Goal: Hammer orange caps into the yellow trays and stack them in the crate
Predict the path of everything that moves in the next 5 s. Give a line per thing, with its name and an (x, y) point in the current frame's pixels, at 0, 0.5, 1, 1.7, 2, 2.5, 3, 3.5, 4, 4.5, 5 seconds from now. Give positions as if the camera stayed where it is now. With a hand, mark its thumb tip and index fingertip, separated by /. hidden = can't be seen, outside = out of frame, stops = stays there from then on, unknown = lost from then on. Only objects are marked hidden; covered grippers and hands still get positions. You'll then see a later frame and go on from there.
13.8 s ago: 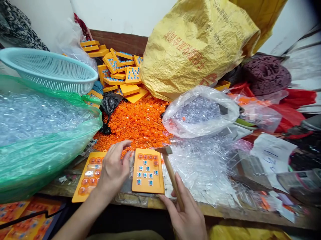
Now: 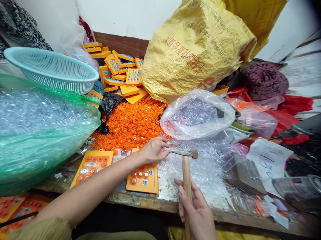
wooden-handled hammer: (187, 177) (184, 180) (182, 184) (160, 159) (160, 165) (149, 147) (140, 144) stops
yellow tray with orange caps: (143, 175) (148, 172) (142, 171) (143, 170) (144, 170) (135, 185) (147, 194) (140, 195) (148, 195) (147, 199) (144, 183)
long clear plastic cover: hidden hidden hidden hidden hidden hidden hidden (142, 184) (148, 190) (145, 185) (146, 176)
left hand: (167, 150)/(171, 149) (149, 176)/(156, 161) (139, 149)/(136, 134) (136, 170)/(129, 156) (140, 158)/(140, 154) (130, 174)/(126, 160) (139, 179)/(142, 172) (137, 180)/(139, 168) (146, 188)/(144, 176) (138, 179)/(144, 174) (152, 215)/(141, 171)

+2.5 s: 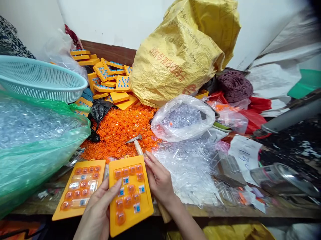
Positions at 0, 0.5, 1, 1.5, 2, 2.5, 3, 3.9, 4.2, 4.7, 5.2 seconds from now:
wooden-handled hammer: (141, 153) (133, 151) stops
yellow tray with orange caps: (129, 194) (142, 201) (135, 203) (143, 203) (142, 207) (139, 190) (136, 188) (132, 180) (135, 180) (135, 185) (129, 184)
long clear plastic cover: hidden hidden (137, 191) (143, 196) (140, 192) (140, 183) (135, 181) (129, 171) (133, 171) (137, 180) (124, 173)
long clear plastic cover: hidden hidden hidden hidden hidden (144, 213) (141, 209) (138, 200) (141, 197) (140, 206) (136, 200)
left hand: (124, 182)/(119, 169) (133, 187)/(136, 179) (131, 188)/(133, 175) (141, 195)/(139, 182) (132, 187)/(139, 181) (147, 222)/(135, 178) (141, 209)/(130, 180) (136, 194)/(129, 169) (129, 180)/(126, 166) (130, 185)/(127, 170) (116, 177)/(116, 168)
right hand: (149, 168)/(143, 158) (174, 185)/(173, 174) (142, 193)/(135, 191) (140, 197)/(154, 170) (194, 204)/(191, 200) (150, 215)/(146, 213) (147, 204)/(154, 178) (173, 118)/(174, 113) (151, 179)/(152, 172) (147, 186)/(155, 180) (148, 137)/(148, 134)

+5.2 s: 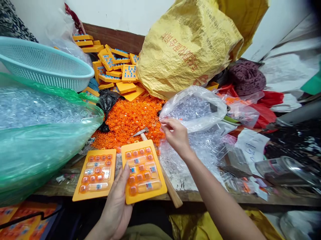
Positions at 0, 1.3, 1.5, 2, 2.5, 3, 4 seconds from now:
yellow tray with orange caps: (142, 171) (142, 179) (142, 178) (144, 178) (147, 192) (139, 183) (142, 186)
long clear plastic cover: (137, 161) (137, 167) (137, 167) (140, 168) (137, 169) (134, 170) hidden
long clear plastic cover: (149, 186) (147, 192) (147, 193) (148, 194) (151, 203) (143, 200) hidden
left hand: (130, 165)/(128, 157) (134, 170)/(131, 162) (133, 170)/(130, 163) (135, 169)/(134, 162) (131, 169)/(132, 166) (122, 172)/(123, 166) (131, 171)/(133, 167)
right hand: (158, 128)/(158, 125) (163, 140)/(164, 137) (162, 138)/(163, 136) (166, 134)/(163, 132) (63, 122)/(64, 119) (64, 115)/(61, 109) (139, 192)/(142, 199)

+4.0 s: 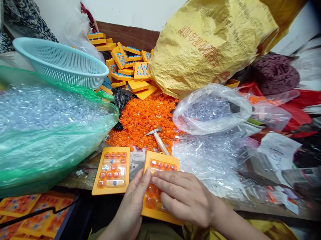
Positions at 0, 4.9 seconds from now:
right hand: (161, 194)/(162, 201) (140, 107)/(129, 99)

